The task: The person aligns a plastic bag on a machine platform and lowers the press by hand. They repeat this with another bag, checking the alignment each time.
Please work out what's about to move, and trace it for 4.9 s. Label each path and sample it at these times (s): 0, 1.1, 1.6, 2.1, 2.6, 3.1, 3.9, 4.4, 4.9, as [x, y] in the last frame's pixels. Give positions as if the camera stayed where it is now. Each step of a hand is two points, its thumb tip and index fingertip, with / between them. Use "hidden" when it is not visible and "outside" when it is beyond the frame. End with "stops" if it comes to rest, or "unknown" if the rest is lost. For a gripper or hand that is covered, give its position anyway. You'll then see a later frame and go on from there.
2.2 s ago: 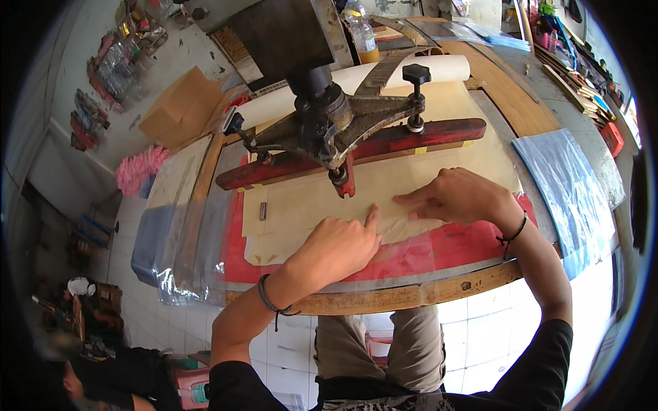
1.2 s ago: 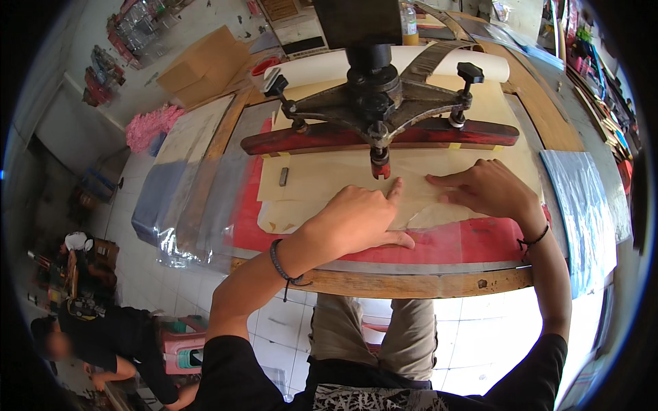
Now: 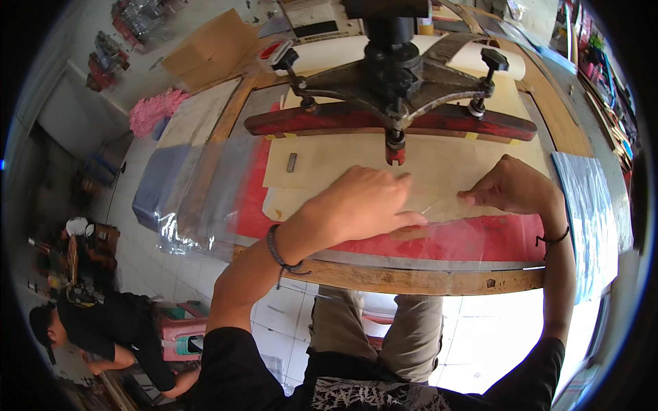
clear plastic bag: [432, 228] [445, 236] [458, 236] [460, 234] [459, 236] [449, 238] [455, 235] [455, 238] [453, 231]
left hand: [419, 225]/[408, 174] [435, 239]/[444, 219] [442, 230]/[470, 210] [430, 212]/[470, 199] [437, 223]/[445, 217] [404, 233]/[425, 214] [429, 222]/[420, 232] [434, 211]/[423, 227] [416, 223]/[404, 234]
right hand: [471, 200]/[470, 197] [465, 210]/[463, 180] [464, 203]/[464, 190] [480, 207]/[470, 202] [475, 224]/[469, 215] [483, 211]/[475, 200] [464, 193]/[454, 183] [465, 198]/[460, 197] [471, 189]/[467, 189]

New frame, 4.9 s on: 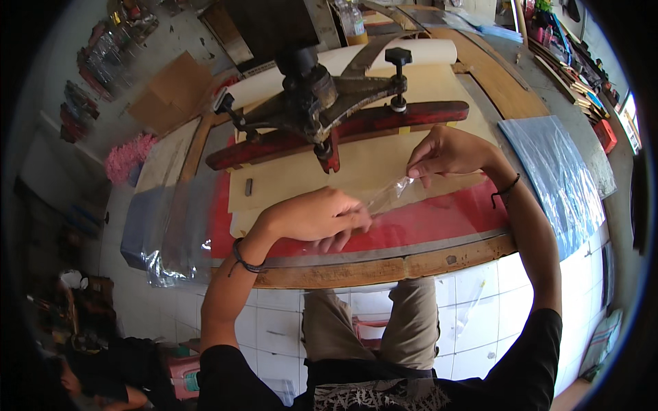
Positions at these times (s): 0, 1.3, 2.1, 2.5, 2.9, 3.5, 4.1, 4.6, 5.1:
clear plastic bag: [403, 218] [389, 225] [351, 227] [350, 216] [374, 212] [365, 212] [348, 220] stops
left hand: [363, 218]/[357, 230] [354, 211]/[348, 220] [274, 195]/[270, 199] [280, 193]/[271, 185] [344, 228]/[344, 186] [360, 214]/[356, 175] [348, 199]/[334, 170] [327, 194]/[311, 167] [318, 204]/[330, 173]
right hand: [413, 175]/[411, 177] [396, 181]/[400, 178] [415, 155]/[421, 163] [411, 156]/[420, 159] [407, 169]/[411, 156] [391, 201]/[361, 170] [376, 193]/[361, 164] [376, 191]/[359, 160] [383, 191]/[359, 164]

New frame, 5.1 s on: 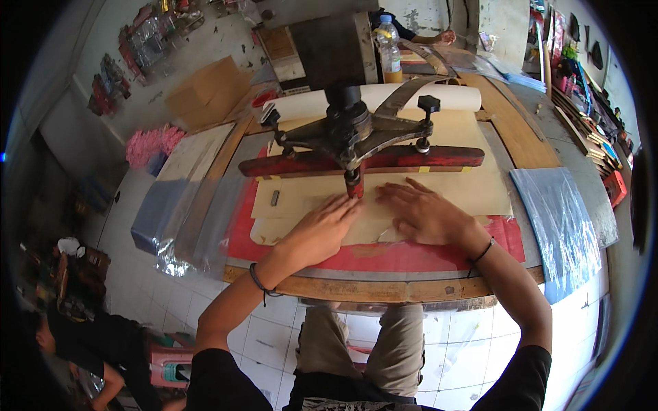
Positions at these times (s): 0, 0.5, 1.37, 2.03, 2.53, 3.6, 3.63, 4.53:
clear plastic bag: [360, 241] [356, 238] [353, 244] [354, 247] [355, 250] [353, 240] [353, 240] [339, 243]
left hand: [338, 226]/[353, 200] [311, 221]/[314, 192] [339, 223]/[319, 194] [341, 204]/[306, 176] [335, 209]/[303, 180] [328, 208]/[295, 178] [328, 208]/[294, 178] [284, 208]/[269, 200]
right hand: [399, 223]/[381, 196] [386, 227]/[381, 193] [413, 228]/[426, 187] [406, 224]/[405, 183] [410, 214]/[407, 178] [402, 219]/[406, 177] [404, 220]/[407, 178] [422, 215]/[415, 181]

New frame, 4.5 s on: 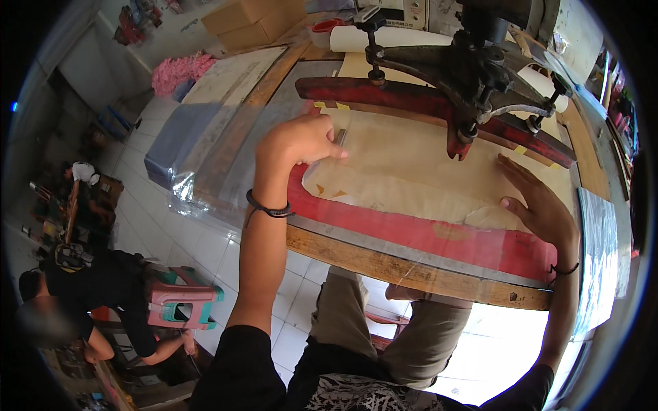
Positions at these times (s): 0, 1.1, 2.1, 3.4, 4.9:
clear plastic bag: [406, 211] [410, 217] [421, 212] [421, 216] [413, 219]
left hand: [343, 153]/[324, 139] [352, 155]/[311, 156] [348, 149]/[312, 155] [351, 147]/[311, 151] [359, 154]/[316, 150]
right hand: [503, 203]/[501, 162] [502, 214]/[497, 181] [498, 212]/[499, 165] [507, 203]/[505, 173] [509, 199]/[504, 169]

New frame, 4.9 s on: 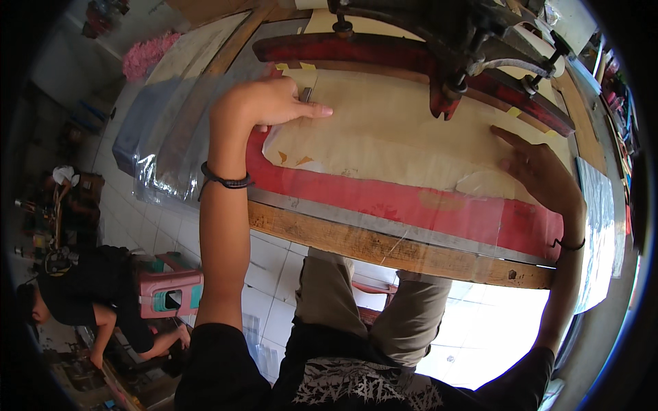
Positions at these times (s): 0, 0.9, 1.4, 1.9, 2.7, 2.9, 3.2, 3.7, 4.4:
left hand: [329, 114]/[282, 114] [303, 126]/[272, 120] [295, 126]/[266, 128] [306, 123]/[268, 125] [302, 124]/[269, 136] stops
right hand: [504, 163]/[497, 129] [502, 162]/[493, 125] [510, 169]/[516, 176] [508, 169]/[506, 173] [501, 169]/[513, 180] [500, 170]/[514, 181] [499, 168]/[510, 177] stops

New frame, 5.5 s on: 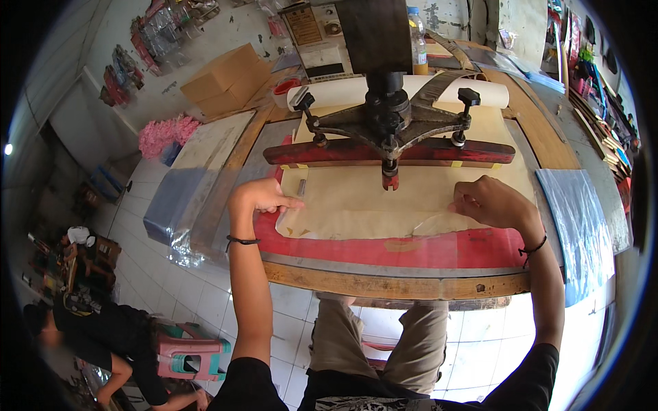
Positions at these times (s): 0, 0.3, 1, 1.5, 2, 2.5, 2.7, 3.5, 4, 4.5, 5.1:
clear plastic bag: [375, 232] [376, 232] [377, 232] [378, 232] [379, 233] [381, 233] [381, 232] [387, 231] [393, 239] [395, 246] [385, 244]
left hand: [304, 208]/[276, 213] [304, 207]/[276, 213] [319, 216]/[334, 190] [323, 227]/[332, 188] [333, 228]/[332, 189] unknown
right hand: [455, 207]/[466, 207] [454, 215]/[441, 199] [454, 215]/[442, 200] [444, 226]/[431, 191] [440, 235]/[428, 195] [441, 228]/[429, 196] [442, 229]/[429, 196] [445, 227]/[434, 200] [458, 219]/[459, 217] [452, 207]/[443, 188] [459, 202]/[460, 200]

